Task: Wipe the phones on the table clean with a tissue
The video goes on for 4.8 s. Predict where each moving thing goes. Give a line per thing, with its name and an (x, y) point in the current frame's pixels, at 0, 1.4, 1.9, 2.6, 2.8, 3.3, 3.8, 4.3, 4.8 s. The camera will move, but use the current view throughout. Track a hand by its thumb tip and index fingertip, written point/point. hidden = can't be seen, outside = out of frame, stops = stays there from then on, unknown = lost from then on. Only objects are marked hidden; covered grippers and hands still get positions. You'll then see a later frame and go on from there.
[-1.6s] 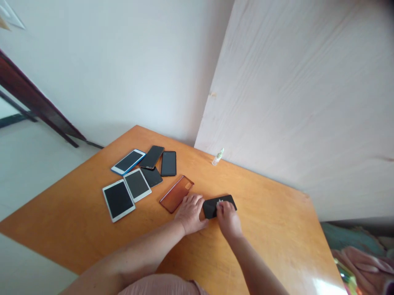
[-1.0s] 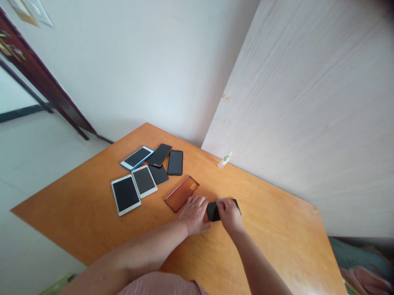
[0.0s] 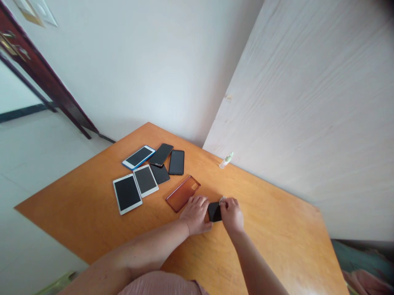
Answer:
small white tissue: (222, 201) (219, 212) (236, 211) (215, 217) (233, 206) (219, 208) (210, 209) (219, 201) hidden
right hand: (223, 203)/(221, 204) (223, 217)/(221, 214) (235, 212)/(234, 213) (218, 216)/(218, 218) (230, 208)/(231, 213) (221, 208)/(223, 214) (213, 208)/(216, 212) (218, 201)/(220, 207) (233, 197)/(233, 203)

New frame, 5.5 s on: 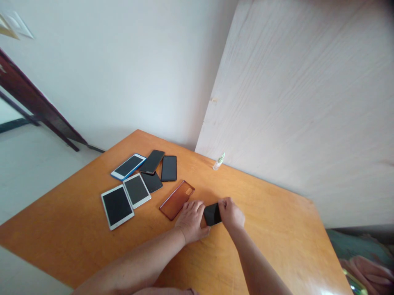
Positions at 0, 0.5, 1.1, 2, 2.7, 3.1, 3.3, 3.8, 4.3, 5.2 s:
smartphone with a turquoise back: (219, 212) (219, 212) (220, 211) (219, 209) (218, 208) (218, 212) (214, 218) (213, 228) stops
small white tissue: hidden hidden hidden (216, 215) (231, 210) (221, 219) (211, 229) (215, 233) (223, 234) (210, 235)
left hand: (208, 228)/(206, 209) (209, 228)/(207, 209) (207, 225)/(206, 208) (204, 221)/(205, 206) (203, 218)/(204, 204) (203, 220)/(204, 206) (200, 226)/(200, 212) (194, 235)/(199, 220) stops
right hand: (221, 201)/(222, 207) (225, 200)/(225, 206) (215, 209)/(217, 213) (218, 216)/(221, 219) (227, 210)/(229, 213) (219, 220)/(221, 222) (212, 231)/(213, 231) (215, 237)/(212, 233) (212, 250)/(214, 234) (204, 251)/(205, 235)

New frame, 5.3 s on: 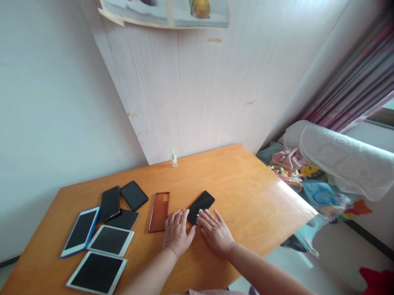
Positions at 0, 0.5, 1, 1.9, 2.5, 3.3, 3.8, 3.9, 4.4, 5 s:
small white tissue: (200, 213) (210, 200) (198, 205) (193, 201) (187, 209) (194, 200) (201, 194) (192, 201) (192, 209) (209, 200)
right hand: (204, 226)/(199, 215) (207, 215)/(204, 205) (200, 219)/(195, 209) (196, 213)/(191, 205) (191, 222)/(184, 213) (195, 212)/(191, 203) (197, 209)/(195, 199) (192, 215)/(189, 204) (194, 224)/(189, 212) (207, 212)/(205, 201)

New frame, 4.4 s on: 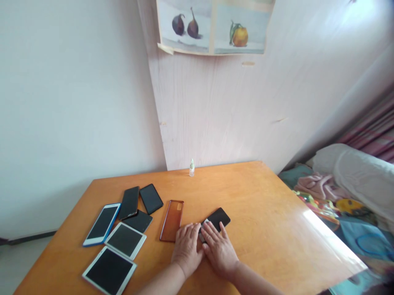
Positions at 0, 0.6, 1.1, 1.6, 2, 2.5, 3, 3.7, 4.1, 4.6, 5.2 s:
small white tissue: (205, 224) (225, 217) (207, 230) (203, 224) (213, 213) (213, 215) (207, 221) (216, 222) (212, 224) (204, 223) (209, 212)
right hand: (206, 241)/(202, 227) (221, 231)/(220, 218) (209, 248)/(205, 234) (205, 241)/(200, 229) (212, 225)/(210, 214) (212, 226)/(210, 213) (207, 238)/(204, 222) (214, 240)/(212, 226) (211, 242)/(208, 228) (204, 238)/(200, 226) (207, 225)/(206, 214)

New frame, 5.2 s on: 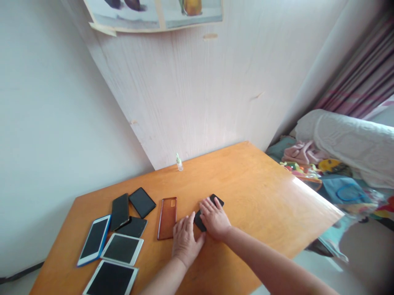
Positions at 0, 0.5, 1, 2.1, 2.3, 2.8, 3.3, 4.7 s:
smartphone with a turquoise back: (209, 212) (209, 210) (209, 210) (207, 211) (207, 210) (204, 204) (207, 208) (210, 209)
small white tissue: (203, 202) (200, 210) (201, 208) (217, 206) (218, 207) (225, 208) (233, 204) (211, 206)
left hand: (199, 232)/(193, 214) (198, 232)/(193, 214) (197, 233)/(193, 214) (199, 229)/(195, 215) (199, 228)/(194, 215) (195, 219)/(195, 214) (192, 211)/(196, 212) (203, 229)/(197, 214)
right hand: (202, 216)/(200, 205) (200, 227)/(195, 214) (201, 225)/(196, 214) (213, 220)/(210, 207) (221, 220)/(213, 212) (227, 209)/(223, 207) (236, 206)/(233, 203) (209, 223)/(207, 210)

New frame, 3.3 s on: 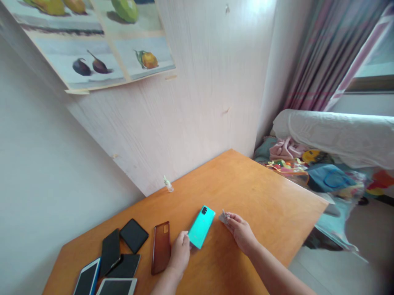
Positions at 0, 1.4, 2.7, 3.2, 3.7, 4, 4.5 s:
small white tissue: (225, 217) (204, 224) (195, 228) (205, 211) (214, 210) (210, 219) (210, 220)
left hand: (187, 233)/(192, 234) (200, 252)/(192, 235) stops
right hand: (227, 218)/(225, 216) (205, 243)/(201, 229) (201, 241)/(196, 228) (207, 230)/(205, 216) (212, 229)/(212, 215) (212, 240)/(206, 228) (211, 239)/(206, 228)

